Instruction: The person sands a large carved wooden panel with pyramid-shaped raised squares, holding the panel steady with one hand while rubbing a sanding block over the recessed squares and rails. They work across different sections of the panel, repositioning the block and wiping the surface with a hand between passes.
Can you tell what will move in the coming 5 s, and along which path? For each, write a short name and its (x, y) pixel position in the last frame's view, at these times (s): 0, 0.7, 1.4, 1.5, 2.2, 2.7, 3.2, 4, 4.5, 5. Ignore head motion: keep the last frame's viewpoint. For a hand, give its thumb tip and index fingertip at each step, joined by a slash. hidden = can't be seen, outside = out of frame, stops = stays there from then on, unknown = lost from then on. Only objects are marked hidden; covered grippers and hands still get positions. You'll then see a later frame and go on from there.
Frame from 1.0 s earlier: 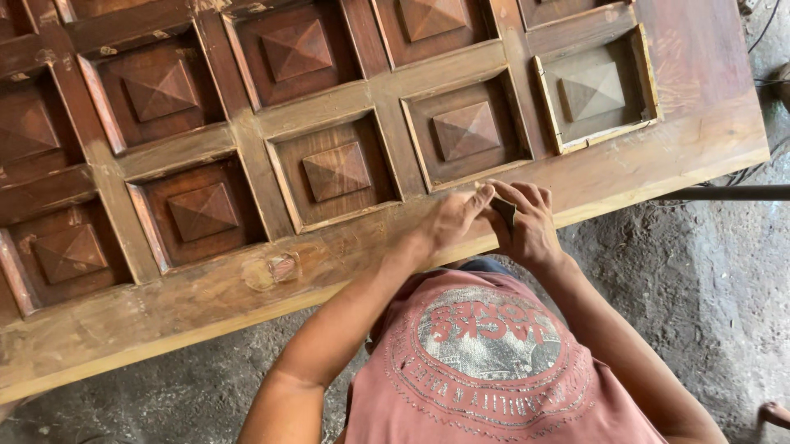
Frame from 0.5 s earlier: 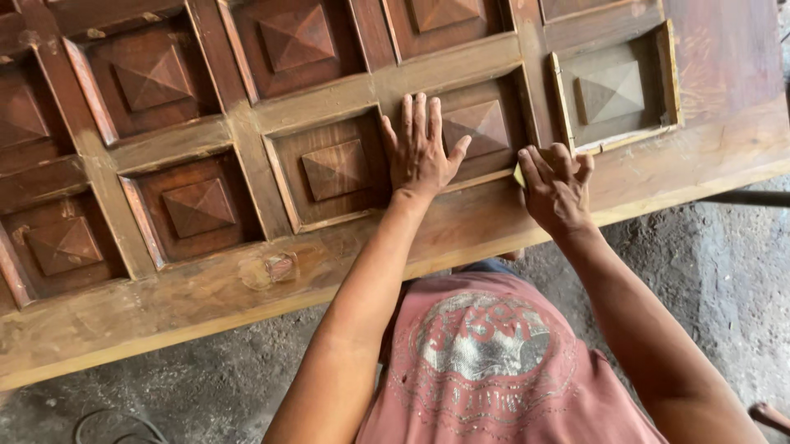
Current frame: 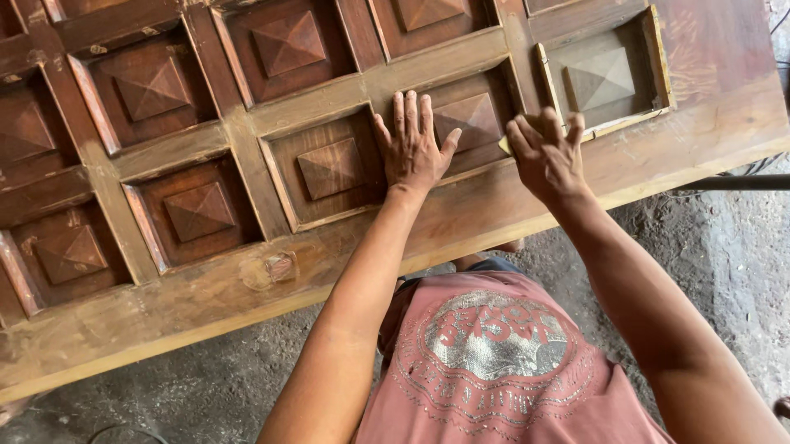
folded yellow sandpaper: (507, 144) (507, 140) (500, 128) (509, 152) (528, 136) (554, 179) (551, 212) (488, 243) (481, 239) (508, 240)
left hand: (457, 132)/(422, 95) (459, 129)/(425, 91) (454, 126)/(419, 100) (454, 124)/(418, 100) (455, 131)/(417, 104) (453, 132)/(417, 106) (456, 129)/(418, 101) (352, 313)/(339, 301) (350, 387)/(338, 376) (309, 410)/(296, 397)
right hand: (519, 148)/(517, 134) (521, 148)/(517, 128) (513, 142)/(515, 137) (514, 150)/(513, 136) (536, 150)/(533, 134) (553, 161)/(552, 155) (549, 209)/(550, 194) (487, 240)/(483, 227) (484, 236)/(476, 226) (497, 249)/(494, 243)

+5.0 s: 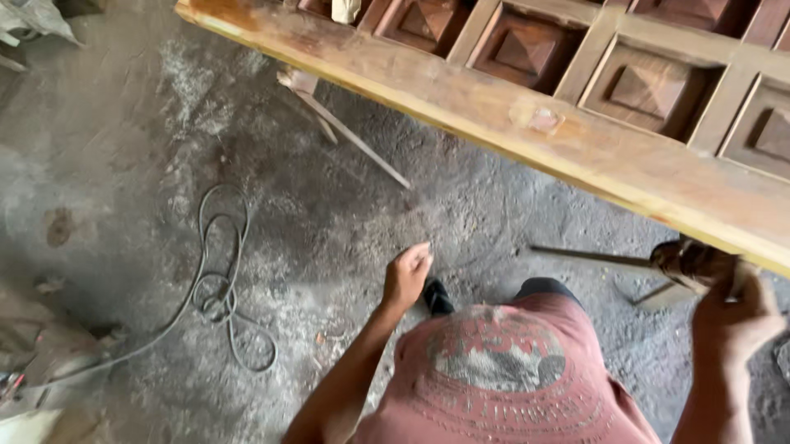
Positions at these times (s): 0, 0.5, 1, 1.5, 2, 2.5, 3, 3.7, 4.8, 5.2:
folded yellow sandpaper: (737, 282) (481, 223) (489, 210) (553, 203) (565, 169) (532, 133) (597, 83) (569, 52) (519, 39) (520, 38)
left hand: (429, 259)/(427, 245) (453, 254)/(451, 224) (472, 212)/(477, 211) (528, 202)/(539, 201) (492, 159)/(498, 160) (402, 100)/(407, 102) (455, 53)/(436, 38) (458, 60)/(434, 34) (450, 72)/(431, 46) (453, 63)/(433, 35)
right hand: (715, 282)/(713, 278) (480, 236)/(478, 218) (514, 252)/(517, 211) (560, 215)/(560, 180) (578, 176)/(575, 156) (537, 125)/(539, 116) (587, 80)/(598, 76) (570, 52)/(578, 48) (529, 39)/(534, 33) (532, 43)/(537, 36)

